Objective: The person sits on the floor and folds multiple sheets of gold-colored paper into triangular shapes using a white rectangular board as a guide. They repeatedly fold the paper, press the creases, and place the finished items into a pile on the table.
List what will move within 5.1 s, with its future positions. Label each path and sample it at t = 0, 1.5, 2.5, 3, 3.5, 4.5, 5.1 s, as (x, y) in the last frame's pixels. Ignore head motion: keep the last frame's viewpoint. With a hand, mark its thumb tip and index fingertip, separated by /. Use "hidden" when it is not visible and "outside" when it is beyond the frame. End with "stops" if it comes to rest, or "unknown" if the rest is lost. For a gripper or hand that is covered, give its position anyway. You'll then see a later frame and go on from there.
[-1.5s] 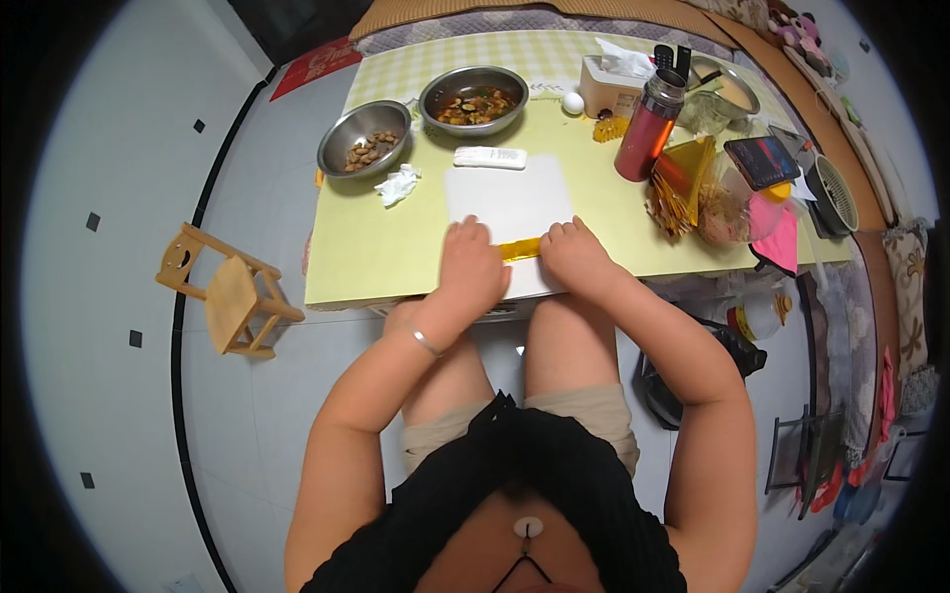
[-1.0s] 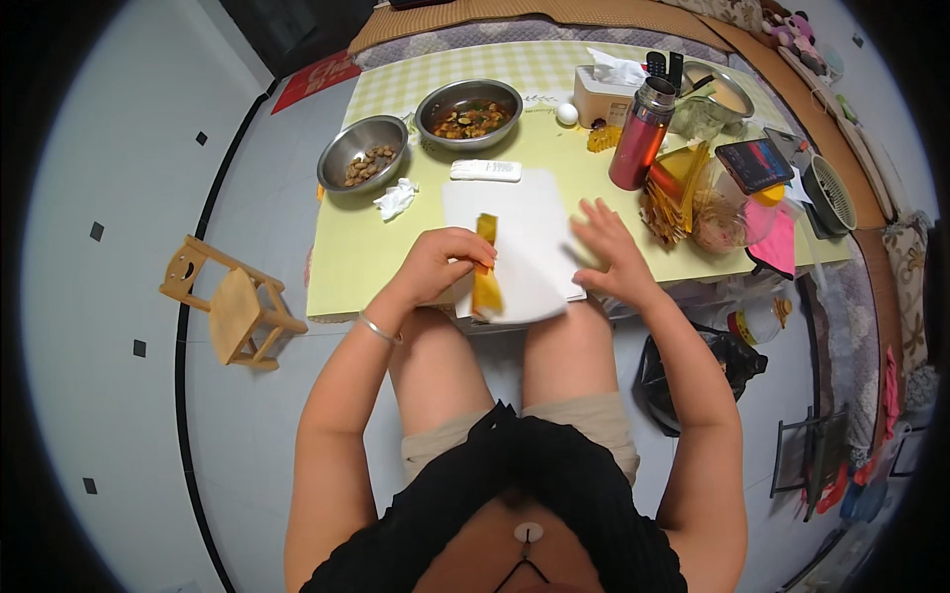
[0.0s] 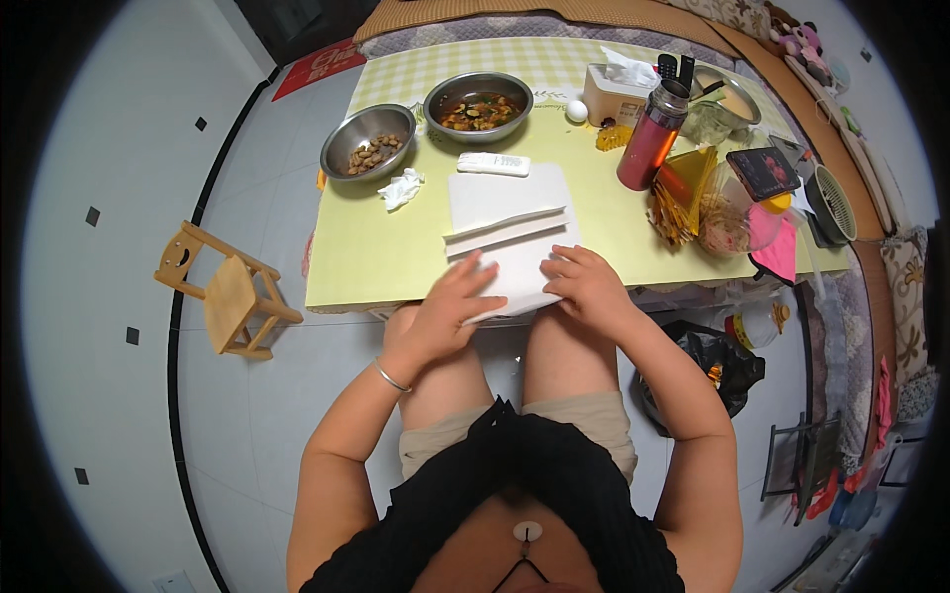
gold foil paper sheet: (505, 233) (518, 252) (513, 247) (507, 239) (499, 236) (497, 234) (510, 263)
stack of white-backed paper sheets: (515, 255) (514, 226) stops
left hand: (474, 315)/(504, 301) (524, 301)/(513, 248) (483, 278)/(476, 227) (531, 269)/(530, 267) (537, 258)/(525, 261) (525, 253)/(515, 260) (465, 287)/(483, 265)
right hand: (557, 304)/(551, 290) (545, 237)/(557, 235) (550, 276)/(555, 248) (557, 270)/(556, 261) (556, 249)/(558, 242) (527, 291)/(533, 237) (549, 296)/(531, 274)

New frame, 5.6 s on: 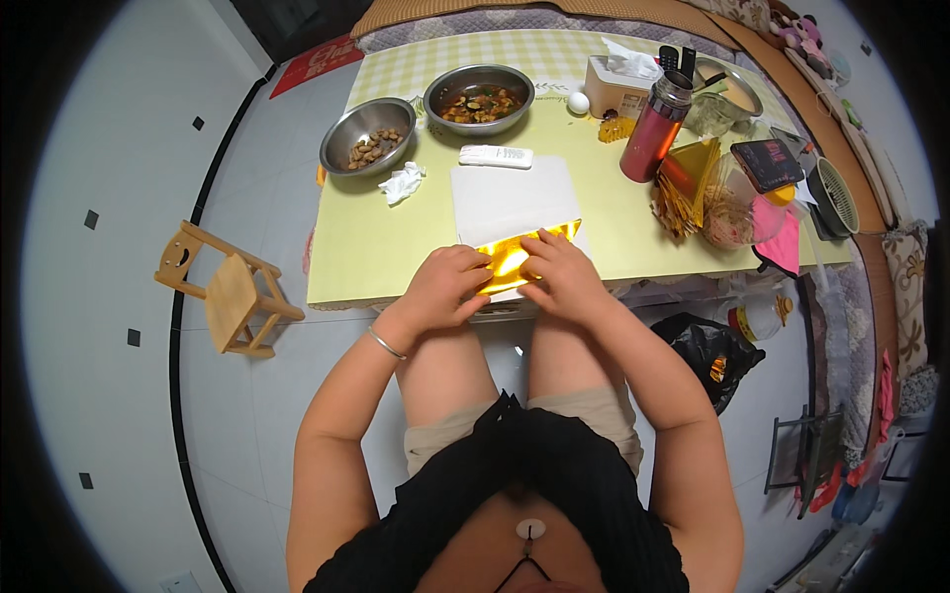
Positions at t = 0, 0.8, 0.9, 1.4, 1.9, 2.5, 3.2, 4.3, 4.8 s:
gold foil paper sheet: (508, 262) (505, 256) (505, 258) (511, 252) (508, 252) (510, 253) (531, 258) (524, 258) (526, 271)
left hand: (481, 301)/(490, 275) (479, 283)/(490, 266) (485, 288)/(488, 277) (486, 249)/(476, 249) (489, 248)/(477, 251) (505, 252)/(494, 251) (506, 257)/(511, 247) (495, 285)/(497, 250) (485, 285)/(497, 258)
right hand: (525, 289)/(530, 271) (511, 282)/(518, 270) (512, 284)/(518, 274) (518, 266)/(528, 262) (519, 267)/(512, 240) (525, 264)/(515, 234) (549, 245)/(530, 230) (548, 283)/(545, 234) (559, 283)/(549, 247)

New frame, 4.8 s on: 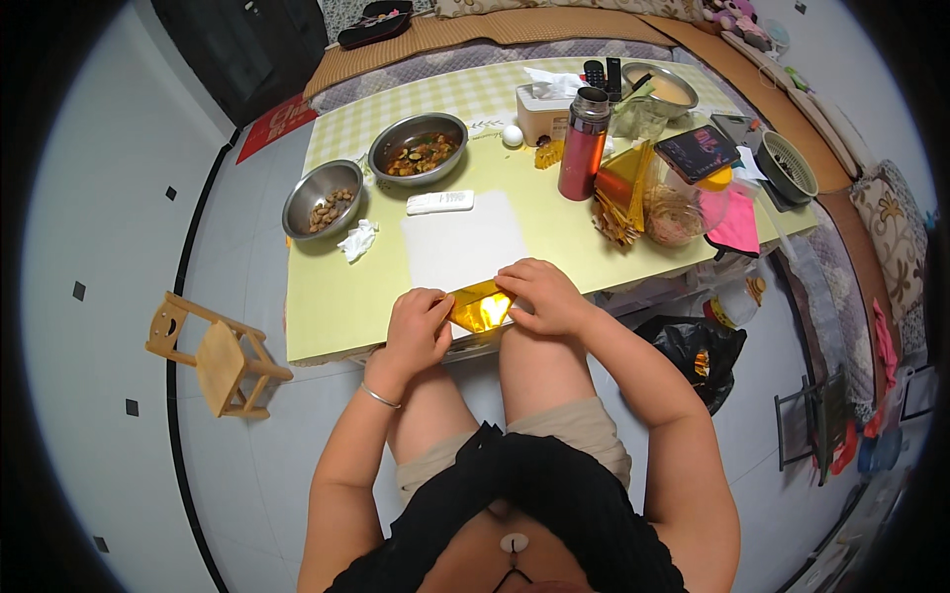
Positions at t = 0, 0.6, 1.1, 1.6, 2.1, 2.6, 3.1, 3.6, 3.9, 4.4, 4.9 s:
gold foil paper sheet: (481, 305) (481, 304) (465, 277) (457, 258) (457, 273) (497, 269) (507, 211) (553, 205) (558, 205) (608, 184) (620, 169)
left hand: (445, 324)/(452, 298) (442, 315)/(446, 301) (428, 290)/(430, 283) (405, 283)/(404, 281) (408, 292)/(408, 281) (457, 290)/(456, 290) (481, 243)/(481, 247) (532, 234)/(529, 239) (531, 224)/(527, 230) (587, 202)/(586, 207) (615, 189)/(612, 192)
right hand: (515, 312)/(499, 280) (517, 305)/(507, 275) (512, 281)/(514, 266) (512, 257)/(512, 253) (512, 274)/(510, 274) (550, 261)/(546, 261) (572, 221)/(573, 218) (559, 206)/(552, 207) (563, 207)/(557, 208) (629, 244)/(618, 236) (646, 261)/(642, 245)

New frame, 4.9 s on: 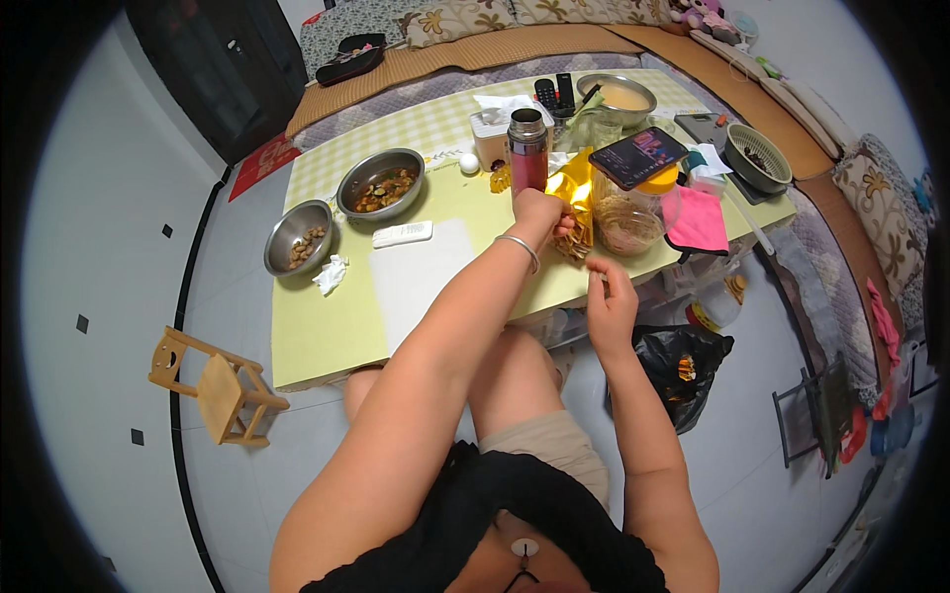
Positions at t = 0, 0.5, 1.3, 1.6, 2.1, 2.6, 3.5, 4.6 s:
gold foil paper sheet: (573, 184) (585, 181) (597, 185) (577, 190) stops
crumpled white tissue: (331, 274) (331, 274) (331, 274) (331, 274) (331, 274) (331, 274) (253, 379) hidden
left hand: (569, 205)/(567, 208) (543, 200)/(542, 204) (368, 292)/(372, 291) (367, 311)/(370, 308) (399, 332)/(390, 317) (399, 311)/(380, 290) (285, 410)/(294, 421) (257, 414)/(262, 421)
right hand: (597, 273)/(593, 258) (546, 156)/(566, 159) (569, 171)/(576, 174) (573, 173)/(572, 173) (416, 528)/(387, 509) (403, 472)/(380, 453) (430, 280)/(424, 278) (420, 289)/(414, 288)

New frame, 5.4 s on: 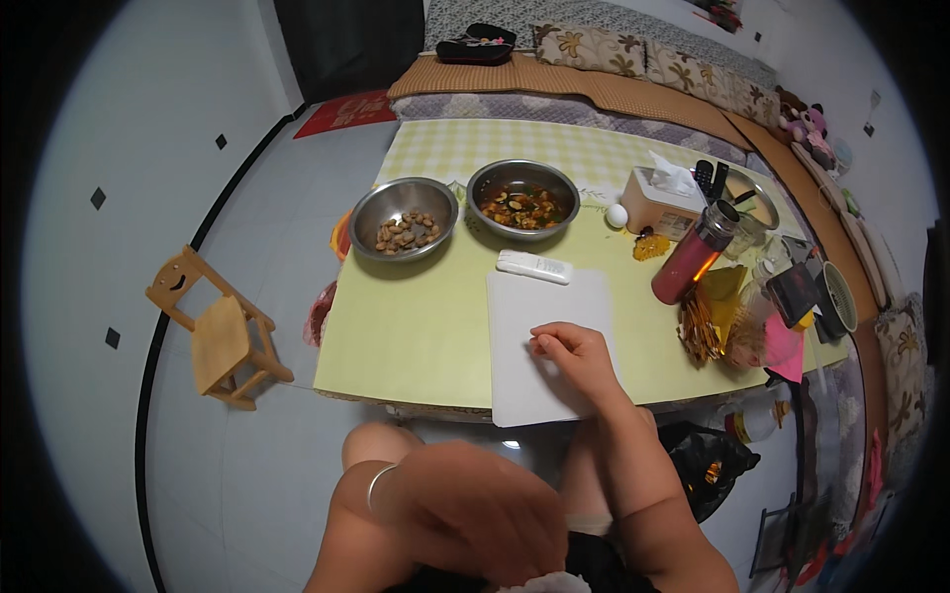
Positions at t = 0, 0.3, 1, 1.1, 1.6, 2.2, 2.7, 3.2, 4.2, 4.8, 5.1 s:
gold foil paper sheet: hidden hidden hidden hidden hidden (549, 345) (552, 345) (555, 349) (542, 333) stops
crumpled white tissue: (549, 584) outside (219, 289) (243, 268) hidden hidden hidden hidden hidden hidden hidden
left hand: (494, 564)/(505, 583) (532, 581)/(537, 588) (208, 309)/(188, 293) (235, 276)/(232, 270) (431, 320)/(420, 300) (521, 420)/(517, 408) (528, 409)/(518, 406) (521, 399)/(518, 396) (496, 338)/(473, 296) (496, 337)/(476, 306) (491, 343)/(483, 314)
right hand: (541, 340)/(533, 335) (533, 338)/(525, 333) (543, 337)/(536, 334) (544, 335)/(536, 331) (566, 332)/(564, 326) (596, 341)/(597, 328) (545, 276)/(546, 258) (558, 294)/(557, 266) (595, 329)/(605, 307) (596, 327)/(613, 291) (593, 327)/(609, 295)

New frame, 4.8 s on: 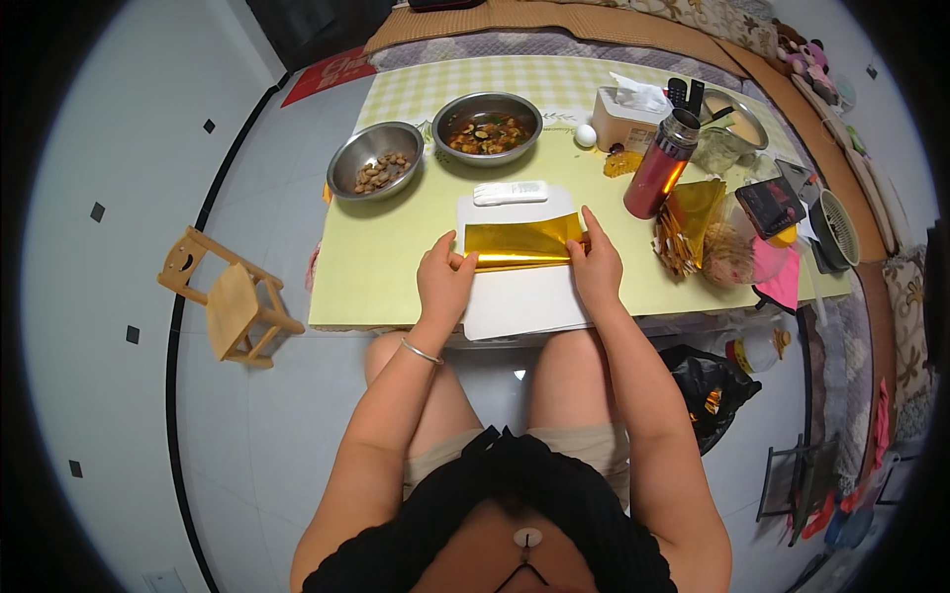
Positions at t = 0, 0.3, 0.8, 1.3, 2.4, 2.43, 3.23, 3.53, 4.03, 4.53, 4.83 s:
gold foil paper sheet: (522, 243) (521, 247) (520, 252) (519, 250) (520, 250) (519, 250) (520, 252) (522, 250) (519, 254) (527, 255) (526, 265)
left hand: (472, 260)/(451, 233) (467, 266)/(457, 239) (468, 269)/(472, 260) (471, 267)/(471, 256) (525, 329)/(511, 269) (526, 329)/(509, 268) (488, 302)/(471, 260) (481, 263)/(466, 236) (467, 259)/(469, 246) (475, 248)/(474, 253) (475, 266)/(466, 274)
right hand: (571, 245)/(585, 208) (568, 245)/(582, 213) (571, 245)/(583, 218) (570, 245)/(585, 220) (521, 303)/(522, 258) (521, 303)/(521, 258) (566, 283)/(581, 243) (564, 235)/(570, 219) (566, 233)/(571, 221) (575, 233)/(574, 240) (577, 252)/(580, 261)

